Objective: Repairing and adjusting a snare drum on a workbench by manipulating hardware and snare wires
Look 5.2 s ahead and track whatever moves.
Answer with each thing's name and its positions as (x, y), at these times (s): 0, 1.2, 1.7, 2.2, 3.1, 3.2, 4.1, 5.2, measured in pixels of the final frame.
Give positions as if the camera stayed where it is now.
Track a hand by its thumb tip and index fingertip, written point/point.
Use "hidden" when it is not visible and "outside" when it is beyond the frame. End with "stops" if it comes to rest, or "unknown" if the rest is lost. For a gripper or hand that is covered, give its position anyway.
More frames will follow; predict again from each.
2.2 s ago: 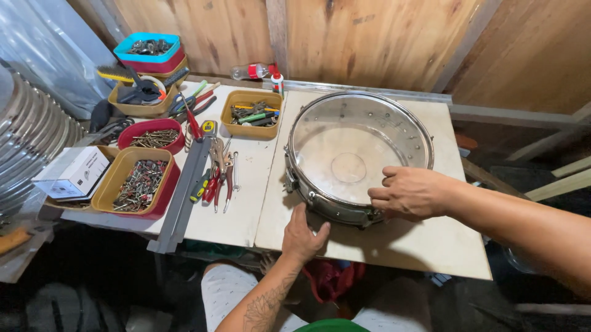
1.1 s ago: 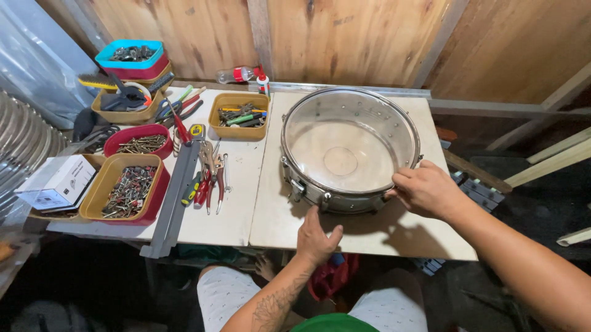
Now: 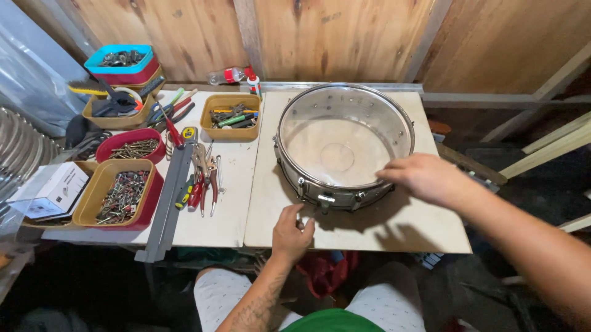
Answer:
metal snare drum: (344, 146) (344, 146) (344, 146) (344, 145) (326, 144) (325, 145) (324, 159) (325, 159)
left hand: (314, 221)/(305, 206) (308, 218)/(295, 206) (307, 218)/(295, 205) (305, 198)/(300, 187) (288, 208)/(279, 194) (288, 207)/(278, 194) (296, 218)/(286, 215) (297, 218)/(288, 207)
right hand: (390, 178)/(383, 178) (377, 197)/(363, 194) (375, 198)/(356, 187) (368, 195)/(369, 183) (344, 200)/(359, 188) (343, 201)/(360, 187) (346, 195)/(374, 213) (427, 292)/(395, 289)

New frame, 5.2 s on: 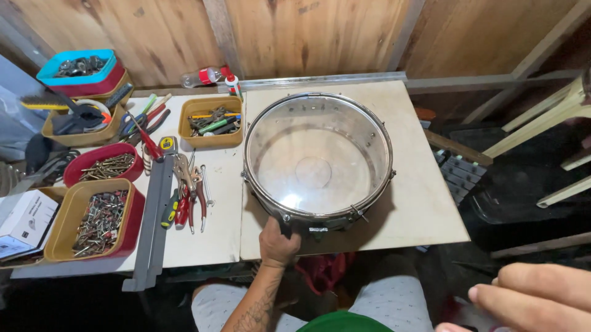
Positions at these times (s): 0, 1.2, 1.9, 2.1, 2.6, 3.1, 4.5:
metal snare drum: (318, 161) (321, 165) (320, 162) (320, 162) (321, 163) (319, 165) (332, 144)
slim steel wrench: (206, 184) (206, 184) (206, 184) (206, 184) (206, 184) (206, 184) (233, 191)
small metal drum key: hidden hidden hidden hidden (353, 213) (345, 198) hidden
left hand: (295, 226)/(285, 216) (286, 172)/(272, 165) (310, 168)/(285, 145) (311, 168)/(285, 145) (309, 166)/(285, 145) (280, 209)/(268, 195) (226, 205)/(224, 200)
right hand: (465, 324)/(430, 327) (371, 215)/(356, 211) (350, 218)/(364, 211) (347, 216)/(368, 213) (355, 216)/(355, 210) (339, 199)/(342, 195) (331, 204)/(334, 198)

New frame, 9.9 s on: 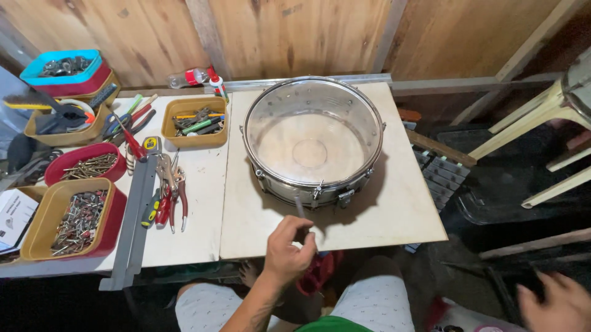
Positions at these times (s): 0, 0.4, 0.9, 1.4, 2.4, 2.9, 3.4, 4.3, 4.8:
metal snare drum: (313, 141) (313, 141) (314, 142) (313, 142) (310, 148) (307, 158) stops
slim steel wrench: (302, 216) (344, 225) (353, 203) (340, 188) (373, 202) (397, 197) (397, 198) (398, 197) (393, 207)
left hand: (310, 233)/(313, 225) (338, 244)/(330, 238) (274, 183)/(265, 165) (278, 177)/(265, 171) (312, 197)/(295, 197) (336, 219)/(315, 193) (306, 154)/(307, 146) (317, 217)/(315, 215) (318, 221)/(312, 215)
right hand: (500, 274)/(513, 260) (343, 228)/(336, 223) (353, 211)/(346, 201) (344, 199)/(340, 183) (374, 220)/(375, 198) (404, 222)/(407, 200) (408, 228)/(412, 206) (444, 240)/(416, 216) (419, 242)/(403, 234)

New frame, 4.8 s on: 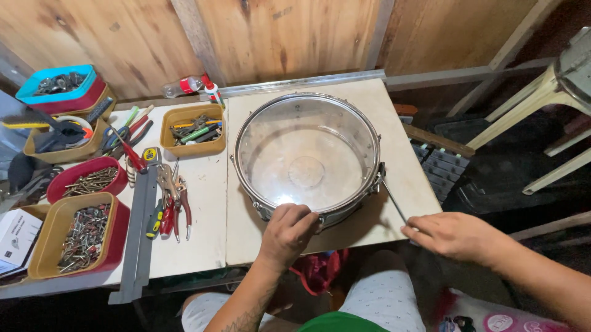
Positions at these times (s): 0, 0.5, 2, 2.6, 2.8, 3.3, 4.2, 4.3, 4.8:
metal snare drum: (307, 159) (306, 161) (304, 159) (295, 159) (290, 158) stops
slim steel wrench: (393, 202) (343, 203) (399, 185) (384, 171) (381, 153) (370, 133) (361, 175) (360, 176) (356, 171)
small metal drum key: (377, 182) (377, 182) (377, 182) (377, 182) (377, 182) (358, 132) (345, 173) (344, 175) (344, 184)
left hand: (321, 220)/(314, 215) (321, 220)/(311, 224) (319, 219)/(305, 222) (331, 213)/(316, 216) (342, 199)/(329, 203) (347, 190)/(336, 190) (248, 199)/(225, 187) (250, 200)/(225, 188) (257, 206)/(225, 189)
right hand: (422, 235)/(406, 227) (337, 213)/(341, 201) (409, 190)/(425, 196) (390, 185)/(407, 201) (387, 164)/(404, 179) (364, 135)/(365, 138) (354, 183)/(346, 171) (353, 183)/(345, 172) (351, 187)/(340, 179)

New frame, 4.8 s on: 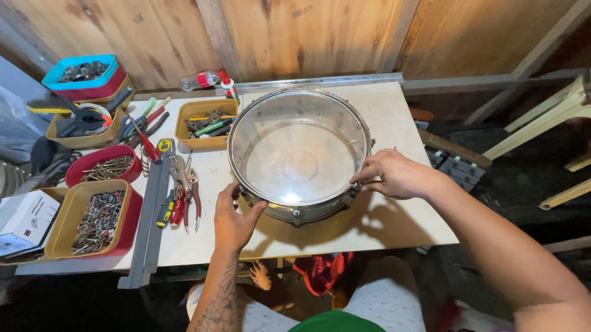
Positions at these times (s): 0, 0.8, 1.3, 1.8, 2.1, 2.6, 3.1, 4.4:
metal snare drum: (299, 155) (307, 157) (313, 158) (312, 157) stops
slim steel wrench: (368, 175) (382, 158) (396, 155) (407, 164) (407, 178) (401, 185) hidden (411, 159)
small metal drum key: (356, 187) (380, 171) (390, 167) stops
left hand: (266, 203)/(235, 184) (290, 221)/(262, 199) (314, 219)/(301, 210) (318, 211)/(297, 216) (317, 210)/(298, 215) (316, 210)/(297, 214) (315, 210)/(299, 212) (321, 208)/(299, 214)
right hand: (362, 190)/(351, 182) (382, 174)/(379, 153) (393, 169)/(397, 151) (411, 188)/(411, 161) (425, 214)/(415, 199) (419, 218)/(410, 210) (347, 188)/(354, 177) (436, 161)/(437, 160)

